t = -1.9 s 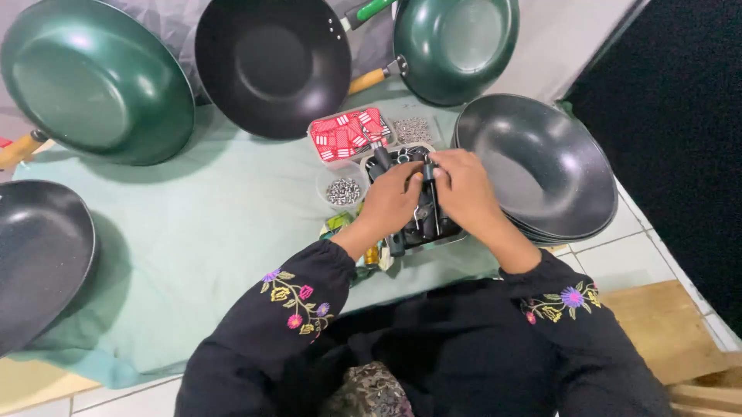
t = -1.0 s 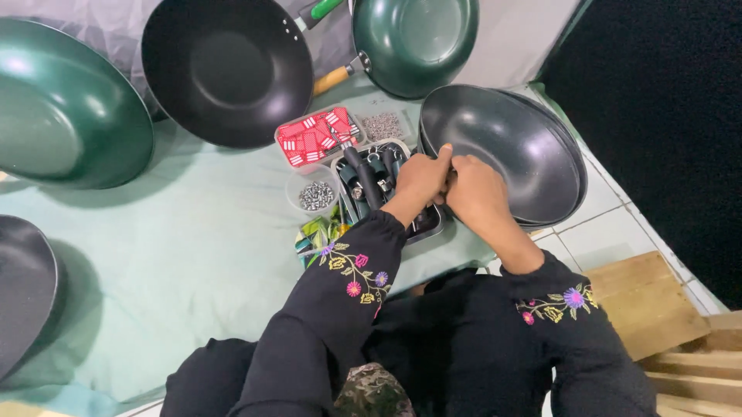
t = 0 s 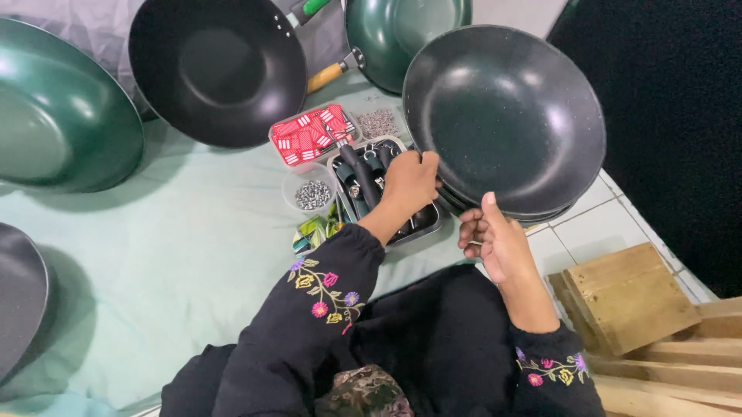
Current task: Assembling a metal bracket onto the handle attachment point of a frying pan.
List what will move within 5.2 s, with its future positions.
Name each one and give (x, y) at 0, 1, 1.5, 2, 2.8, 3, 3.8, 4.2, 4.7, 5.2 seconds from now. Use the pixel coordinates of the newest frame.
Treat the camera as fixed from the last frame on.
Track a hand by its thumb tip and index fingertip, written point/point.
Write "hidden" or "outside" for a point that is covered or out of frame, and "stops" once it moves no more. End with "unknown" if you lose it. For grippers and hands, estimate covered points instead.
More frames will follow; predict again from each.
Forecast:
green handleless frying pan: (504, 119) (186, 181) (156, 220) (150, 206) (169, 190) (182, 195) (186, 198) (176, 207) (177, 210) (163, 216)
left hand: (427, 154)/(438, 181) (228, 260)/(256, 262) (198, 280)/(215, 277) (168, 285)/(152, 284) (149, 288)/(87, 239) (165, 287)/(109, 256) (195, 264)/(198, 250) (196, 256)/(195, 250) (204, 262)/(206, 251) (189, 282)/(187, 291)
right hand: (490, 195)/(462, 219) (281, 219)/(284, 234) (252, 239)/(257, 254) (243, 255)/(258, 264) (204, 181)/(206, 174) (224, 189)/(220, 183) (258, 180)/(259, 187) (260, 197)/(274, 207) (299, 171)/(296, 169) (344, 165)/(343, 166)

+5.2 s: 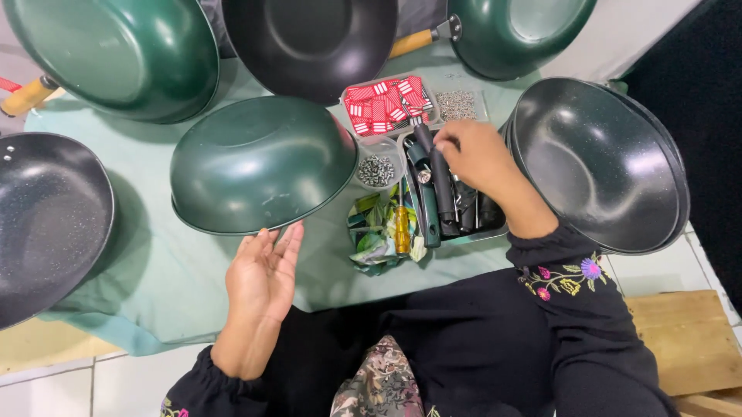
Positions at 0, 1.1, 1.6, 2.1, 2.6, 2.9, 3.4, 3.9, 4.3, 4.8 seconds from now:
green handleless frying pan: (264, 163) (256, 173) (252, 173) (261, 169) (261, 177) stops
metal handle bracket: hidden hidden (430, 161) (423, 161) (415, 162) (411, 164) (396, 162) (351, 178) (339, 179) (323, 180)
left hand: (265, 234)/(262, 243) (274, 233)/(265, 243) (255, 228)/(264, 227) (272, 232)/(276, 231) (271, 254)/(277, 255) (280, 254)/(288, 259) (310, 251)/(318, 259) (351, 191)/(352, 180) (333, 188)/(339, 186) (314, 182)/(319, 174)
right hand: (440, 143)/(437, 143) (453, 181)/(460, 169) (431, 163)/(428, 149) (422, 168)/(419, 152) (411, 171)/(409, 156) (407, 172)/(405, 157) (391, 174)/(388, 154) (348, 190)/(348, 162) (344, 189)/(345, 165) (340, 201)/(335, 184)

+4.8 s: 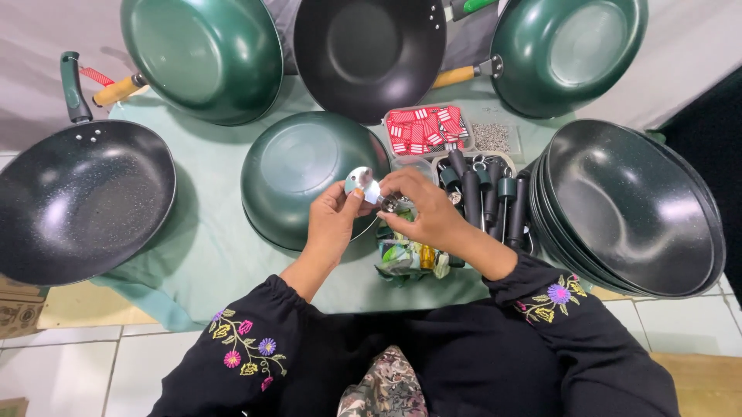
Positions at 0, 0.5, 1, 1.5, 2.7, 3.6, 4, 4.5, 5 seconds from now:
metal handle bracket: (369, 190) (367, 188) (375, 184) (378, 184) (367, 185) (383, 199) (396, 204) (395, 207) (394, 189)
left hand: (359, 191)/(364, 185) (361, 193)/(365, 180) (368, 193)/(366, 184) (375, 191)/(373, 192) (352, 187)/(360, 180) (365, 208)/(371, 194) (385, 221)/(395, 218) (383, 220)/(393, 225) (351, 234)/(360, 250)
right hand: (382, 211)/(381, 194) (377, 205)/(377, 195) (389, 195)/(384, 189) (388, 199)/(379, 192) (375, 203)/(373, 192) (368, 207)/(382, 178) (384, 179)/(393, 169) (390, 179)/(393, 186) (399, 173)/(402, 165)

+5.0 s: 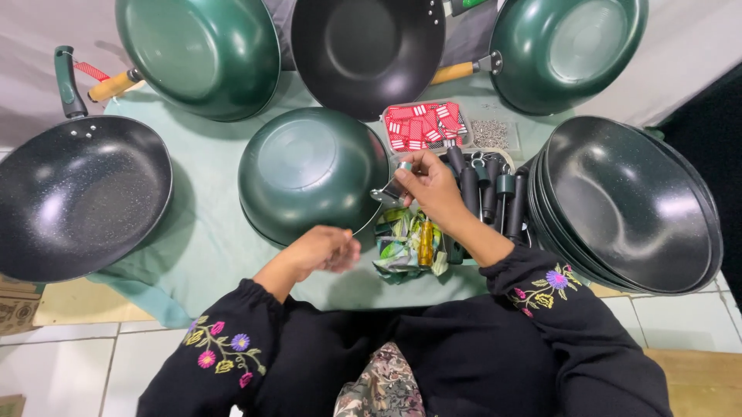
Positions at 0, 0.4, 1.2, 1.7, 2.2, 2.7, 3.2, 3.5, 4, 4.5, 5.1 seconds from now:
green handleless frying pan: (313, 177) (313, 177) (298, 167) (308, 155) (303, 165) (297, 168) (293, 170) stops
metal handle bracket: (393, 188) (398, 180) (385, 165) (358, 186) (341, 208) (334, 215) stops
left hand: (350, 232)/(359, 248) (308, 253)/(313, 263) (293, 220)/(290, 227) (324, 190)/(327, 193) (334, 202)/(331, 204) (325, 205)/(323, 208) (328, 201)/(326, 203) stops
right hand: (398, 171)/(402, 163) (408, 163)/(412, 155) (392, 167)/(398, 148) (362, 207)/(369, 194) (341, 233)/(340, 225) (340, 248)/(341, 222) (338, 245)/(331, 232) (333, 250)/(328, 234) (335, 247)/(329, 239) (339, 249)/(332, 241) (340, 242)/(336, 238)

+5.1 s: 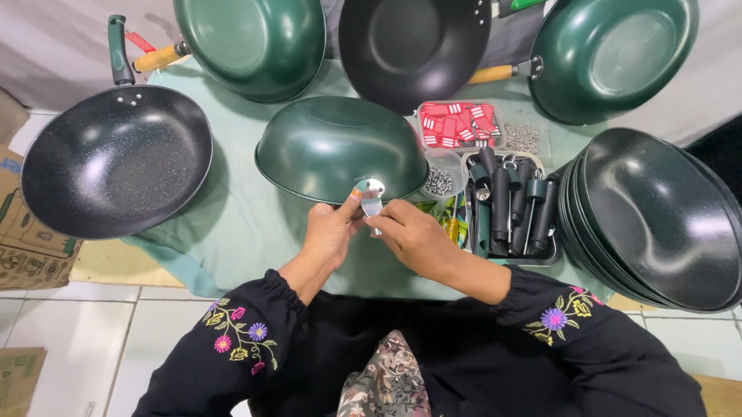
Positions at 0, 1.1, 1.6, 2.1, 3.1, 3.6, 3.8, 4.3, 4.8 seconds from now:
metal handle bracket: (372, 200) (425, 146) (387, 178) (371, 196) (370, 196) (370, 197) (380, 186) (405, 163) (371, 197)
right hand: (375, 228)/(373, 224) (421, 176)/(426, 161) (388, 207)/(385, 198) (377, 221)/(371, 217) (373, 224)/(364, 214) (372, 225)/(366, 216) (384, 213)/(383, 200) (406, 190)/(408, 178) (377, 223)/(370, 217)

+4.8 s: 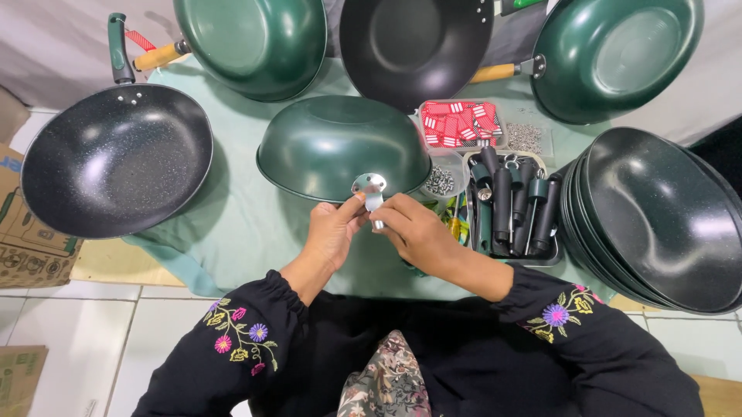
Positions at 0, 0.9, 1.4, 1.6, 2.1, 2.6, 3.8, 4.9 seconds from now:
metal handle bracket: (372, 197) (370, 198) (370, 198) (370, 197) (396, 170) (375, 196) (371, 199) (369, 198)
right hand: (378, 223)/(371, 217) (371, 227)/(367, 216) (373, 225)/(369, 216) (374, 226)/(368, 217) (405, 190)/(403, 180) (378, 222)/(372, 214) (372, 228)/(367, 219) (371, 226)/(365, 219)

